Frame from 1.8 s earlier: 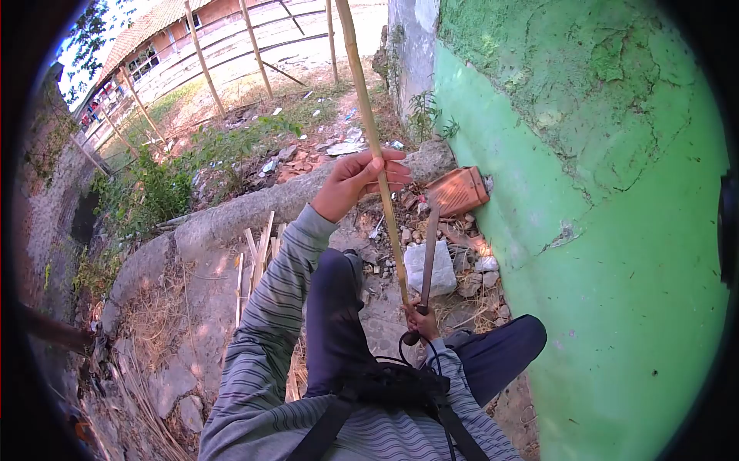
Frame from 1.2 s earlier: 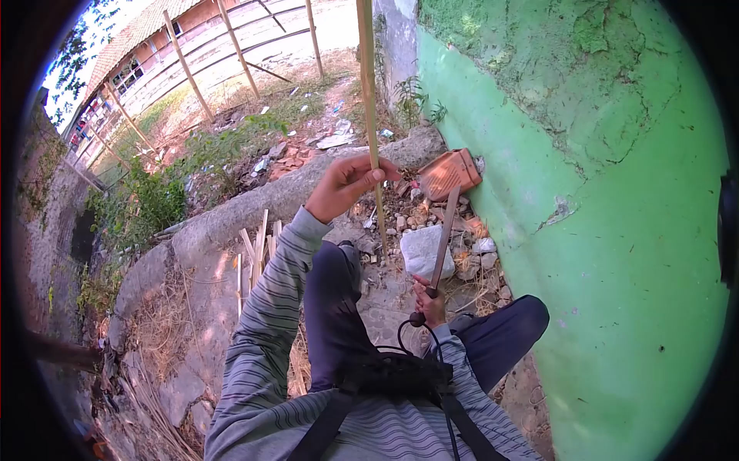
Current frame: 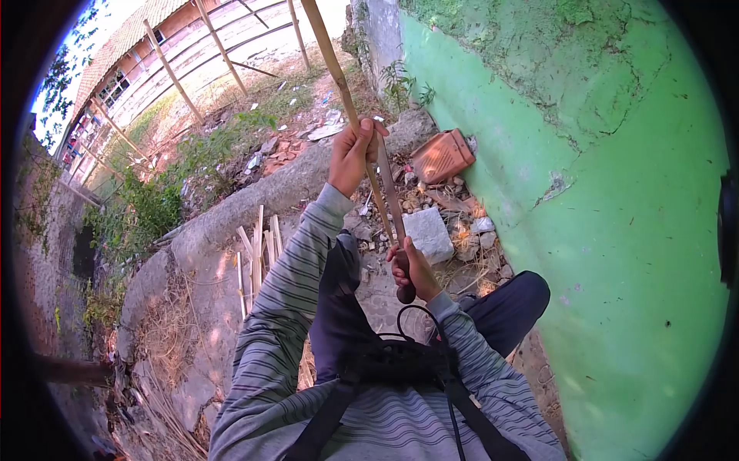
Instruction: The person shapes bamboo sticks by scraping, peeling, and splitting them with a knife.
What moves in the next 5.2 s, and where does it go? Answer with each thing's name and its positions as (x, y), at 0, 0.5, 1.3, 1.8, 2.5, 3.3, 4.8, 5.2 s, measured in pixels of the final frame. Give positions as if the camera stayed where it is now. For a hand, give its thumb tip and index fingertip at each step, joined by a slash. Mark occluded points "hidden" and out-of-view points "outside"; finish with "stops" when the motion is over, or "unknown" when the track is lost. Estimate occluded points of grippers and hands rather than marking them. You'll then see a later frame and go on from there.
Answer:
long bamboo stick: (353, 121) (344, 125) (350, 135) (354, 136) (361, 139) (340, 142) (299, 265) (292, 254)
long knife with dark handle: (394, 210) (385, 214) (387, 223) (389, 230) (393, 238) (394, 255) (405, 264) (391, 250)
left hand: (365, 121)/(383, 135) (355, 126)/(363, 147) (359, 139)/(365, 161) unknown
right hand: (409, 237)/(393, 260) (399, 230)/(391, 256) (399, 231)/(397, 258) (400, 245)/(398, 269) (389, 276)/(395, 286) (389, 286)/(393, 293) (403, 293)/(408, 296) (404, 292)/(408, 293)

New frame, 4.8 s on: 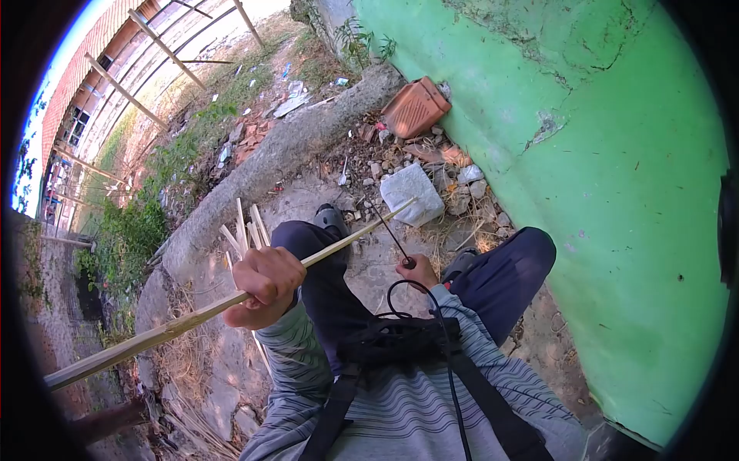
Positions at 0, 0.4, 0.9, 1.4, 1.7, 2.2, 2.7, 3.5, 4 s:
long bamboo stick: (256, 293) (245, 283) (250, 293) (239, 299) (241, 299) (241, 297) (244, 308) (229, 284) (250, 299)
long knife with dark handle: (393, 235) (375, 223) (366, 220) (343, 230) (382, 233) (391, 224) (393, 215) (391, 222) (397, 222)
left hand: (213, 320)/(258, 296) (203, 306)/(253, 293) (215, 317)/(258, 298) (210, 312)/(255, 299) (212, 316)/(257, 301) (209, 306)/(257, 296) (229, 306)/(272, 303) (222, 262)/(259, 278) (239, 281)/(265, 297)
right hand: (396, 267)/(402, 269) (396, 266)/(402, 266) (390, 266)/(396, 266) (379, 270)/(388, 269) (388, 263)/(394, 264) (392, 257)/(398, 260) stops

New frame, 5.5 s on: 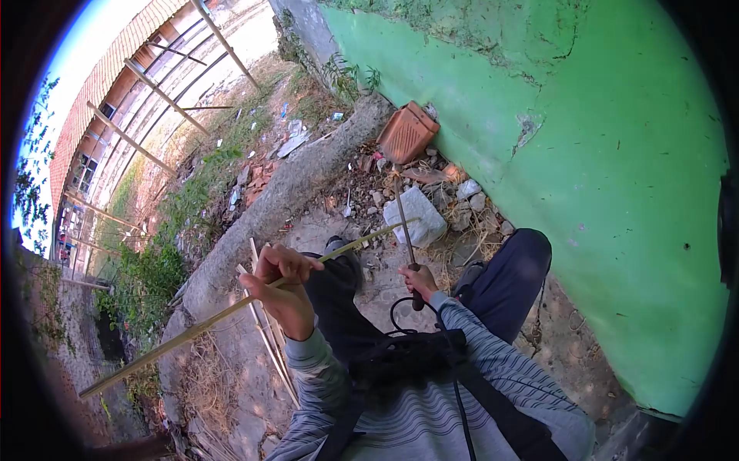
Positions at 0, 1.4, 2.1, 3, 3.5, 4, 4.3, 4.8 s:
long bamboo stick: (260, 294) (265, 309) (255, 308) (252, 277) (246, 275) (245, 251) (249, 248) (279, 278)
long knife with dark handle: (408, 239) (378, 242) (419, 247) (391, 243) (389, 245) (402, 238) (401, 237) (394, 236)
left hand: (244, 283)/(290, 266) (251, 289)/(286, 308) (243, 282)/(275, 301) (237, 290)/(275, 268) (236, 281)/(276, 261) (298, 225)/(289, 212) (321, 242)/(312, 218) (319, 231)/(342, 225)
right hand: (400, 269)/(405, 274) (391, 279)/(399, 280) (415, 276)/(418, 281) (401, 261)/(403, 280) (391, 278)/(398, 285) (400, 269)/(405, 280) stops

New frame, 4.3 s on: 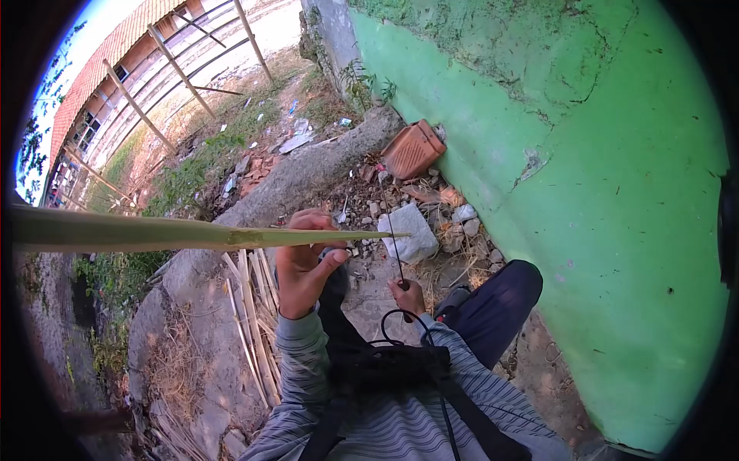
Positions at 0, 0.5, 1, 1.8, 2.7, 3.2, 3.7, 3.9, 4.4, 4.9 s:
long bamboo stick: (260, 237) (279, 273) (268, 274) (273, 290) (298, 315) (286, 310) (296, 315) (303, 322) (287, 227) (295, 229)
long knife with dark handle: (396, 250) (390, 249) (374, 255) (385, 259) (396, 254) (387, 261) (391, 252) (397, 255) (395, 254) (395, 242)
left hand: (335, 243)/(328, 218) (329, 232)/(349, 230) (291, 238)/(320, 258) (296, 249)/(322, 270) (331, 258)/(335, 282) (324, 262)/(327, 283) (338, 269)/(335, 284) (349, 269)/(344, 284) (341, 201)/(348, 233) (350, 201)/(356, 234)
right hand: (390, 282)/(393, 290) (387, 285)/(392, 292) (381, 293)/(386, 295) (390, 289)/(394, 293) (396, 288)/(399, 294) (389, 289)/(395, 295) (393, 285)/(395, 292) (396, 286)/(396, 293) (387, 287)/(395, 294) (390, 287)/(397, 288)

